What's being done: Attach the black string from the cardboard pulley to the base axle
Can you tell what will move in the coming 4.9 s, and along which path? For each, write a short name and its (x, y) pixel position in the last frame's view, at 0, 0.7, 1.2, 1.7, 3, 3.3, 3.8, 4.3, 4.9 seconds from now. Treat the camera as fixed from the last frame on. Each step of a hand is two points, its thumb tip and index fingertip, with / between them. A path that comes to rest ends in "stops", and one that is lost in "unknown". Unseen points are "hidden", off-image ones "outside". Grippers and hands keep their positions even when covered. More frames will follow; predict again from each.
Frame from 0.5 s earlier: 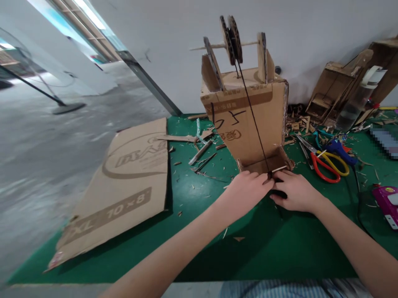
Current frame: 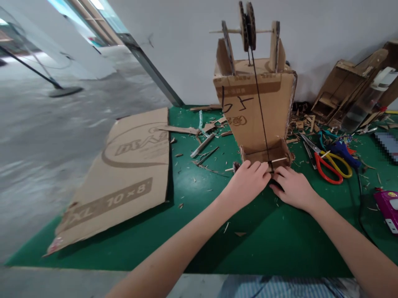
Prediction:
left hand: (262, 179)/(263, 179) (279, 190)/(270, 191) (260, 167)/(263, 165) (267, 167)/(262, 169) (267, 166)/(270, 166) (265, 164)/(271, 168) (266, 158)/(272, 161) (267, 159)/(270, 159) (273, 178)/(270, 165)
right hand: (273, 185)/(272, 180) (274, 184)/(268, 179) (276, 177)/(264, 169) (273, 187)/(266, 180) (276, 172)/(271, 159) (276, 173)/(270, 161) (278, 177)/(265, 164) (279, 178)/(272, 172) (279, 175)/(273, 163)

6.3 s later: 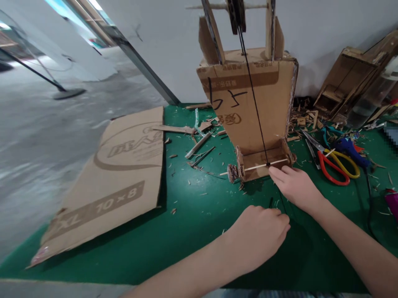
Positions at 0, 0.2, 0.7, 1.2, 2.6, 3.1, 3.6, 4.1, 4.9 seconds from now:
left hand: (287, 227)/(277, 236) (282, 205)/(270, 208) (266, 168)/(270, 170) (263, 167)/(266, 169) (266, 168)/(275, 160) (267, 168)/(273, 150) (267, 168)/(273, 157) (267, 167)/(271, 166) (267, 167)/(268, 168)
right hand: (279, 181)/(271, 177) (274, 182)/(269, 181) (269, 183)/(259, 181) (274, 186)/(262, 184) (275, 160)/(271, 159) (275, 164)/(270, 168) (276, 178)/(280, 183) (276, 212)/(278, 221) (282, 204)/(282, 209)

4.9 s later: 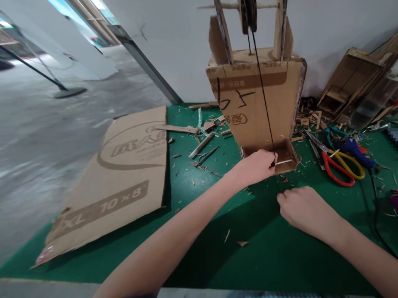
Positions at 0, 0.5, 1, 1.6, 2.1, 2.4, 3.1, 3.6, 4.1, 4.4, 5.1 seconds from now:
left hand: (272, 167)/(272, 168) (274, 169)/(274, 170) (280, 170)/(279, 157) (269, 165)/(275, 163) (269, 166)/(275, 161) (270, 167)/(278, 159) (272, 168)/(276, 168) (275, 164)/(273, 165) (268, 162)/(268, 165) (266, 161)/(268, 164) (272, 166)/(272, 166)
right hand: (287, 204)/(287, 209) (287, 177)/(285, 178) (284, 165)/(279, 163) (281, 160)/(277, 163) (281, 160)/(276, 160) (281, 168)/(275, 163) (288, 168)/(293, 176) (284, 187)/(304, 194) (275, 158)/(274, 159) (273, 159)/(276, 162) (278, 161)/(278, 163)

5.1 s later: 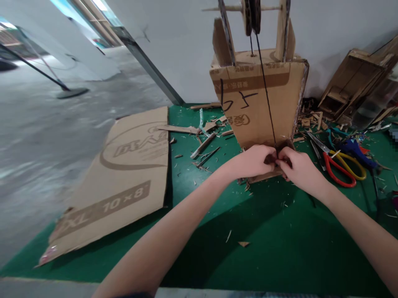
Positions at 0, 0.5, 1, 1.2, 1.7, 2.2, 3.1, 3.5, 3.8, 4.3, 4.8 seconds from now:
left hand: (273, 166)/(273, 167) (275, 164)/(274, 166) (274, 163)/(274, 168) (272, 162)/(273, 166) (274, 166)/(271, 166) (274, 165)/(272, 167) (271, 162)/(272, 166) (269, 161)/(271, 165) (268, 160)/(271, 165) (272, 165)/(275, 168) (273, 161)/(275, 166)

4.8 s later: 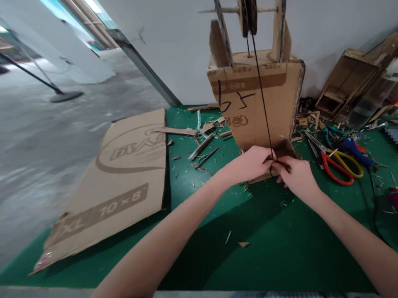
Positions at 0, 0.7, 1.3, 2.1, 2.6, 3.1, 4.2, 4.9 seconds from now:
left hand: (272, 161)/(274, 166) (273, 163)/(277, 168) (273, 166)/(276, 169) (274, 165)/(276, 169) (273, 165)/(274, 170) (277, 163)/(278, 170) (275, 170)/(279, 169) (270, 166)/(277, 168)
right hand: (275, 165)/(273, 165) (279, 164)/(277, 170) (295, 152)/(292, 147) (323, 153)/(313, 128) (278, 172)/(277, 160) (288, 172)/(284, 174) (304, 191)/(301, 186) (280, 174)/(278, 174)

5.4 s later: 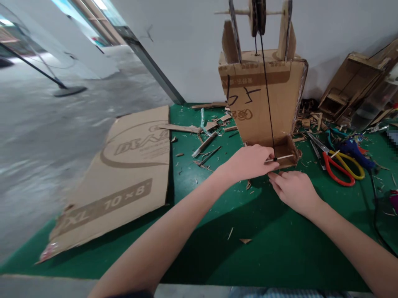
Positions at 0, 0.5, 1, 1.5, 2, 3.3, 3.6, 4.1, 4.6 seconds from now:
left hand: (276, 164)/(270, 163) (269, 163)/(266, 166) (269, 165)/(268, 165) (271, 167)/(268, 167) (275, 160)/(272, 164) (271, 155)/(273, 159) (272, 155)/(274, 159) (273, 156)/(279, 160) (272, 155)/(273, 159)
right hand: (274, 181)/(269, 177) (335, 165)/(334, 167) (272, 177)/(278, 172) (278, 175)/(277, 174) (276, 174)/(272, 173) (285, 168)/(284, 169) (282, 163)/(285, 168) stops

